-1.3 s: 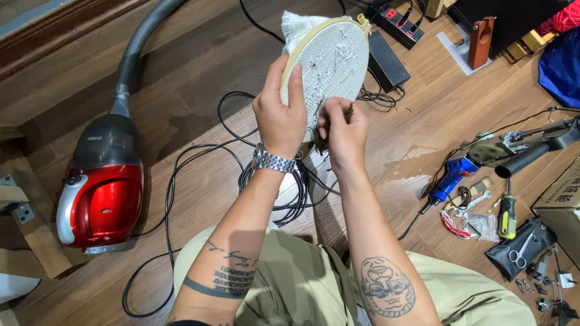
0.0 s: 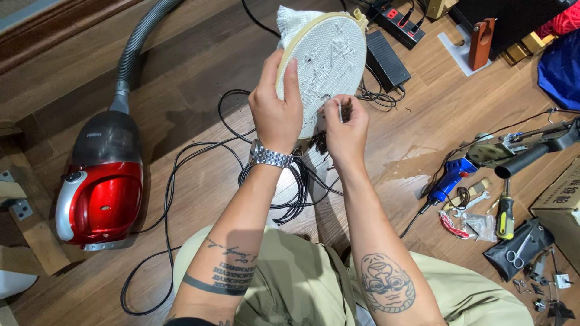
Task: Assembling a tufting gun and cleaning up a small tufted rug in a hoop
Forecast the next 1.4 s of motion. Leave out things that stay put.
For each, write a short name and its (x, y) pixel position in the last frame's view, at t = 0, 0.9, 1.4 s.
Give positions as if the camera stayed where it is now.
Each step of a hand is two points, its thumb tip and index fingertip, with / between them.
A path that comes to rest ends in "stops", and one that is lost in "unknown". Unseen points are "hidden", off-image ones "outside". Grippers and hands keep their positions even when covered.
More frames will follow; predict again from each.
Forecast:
embroidery hoop with white cloth: (324, 71) (286, 56) (276, 62)
small clump of dark brown yarn: (346, 110) (362, 113) (360, 119)
left hand: (292, 66)/(286, 53) (245, 47)/(241, 36) (222, 48)/(224, 43)
right hand: (331, 103)/(328, 105) (348, 108)/(345, 110) (347, 105)/(343, 104)

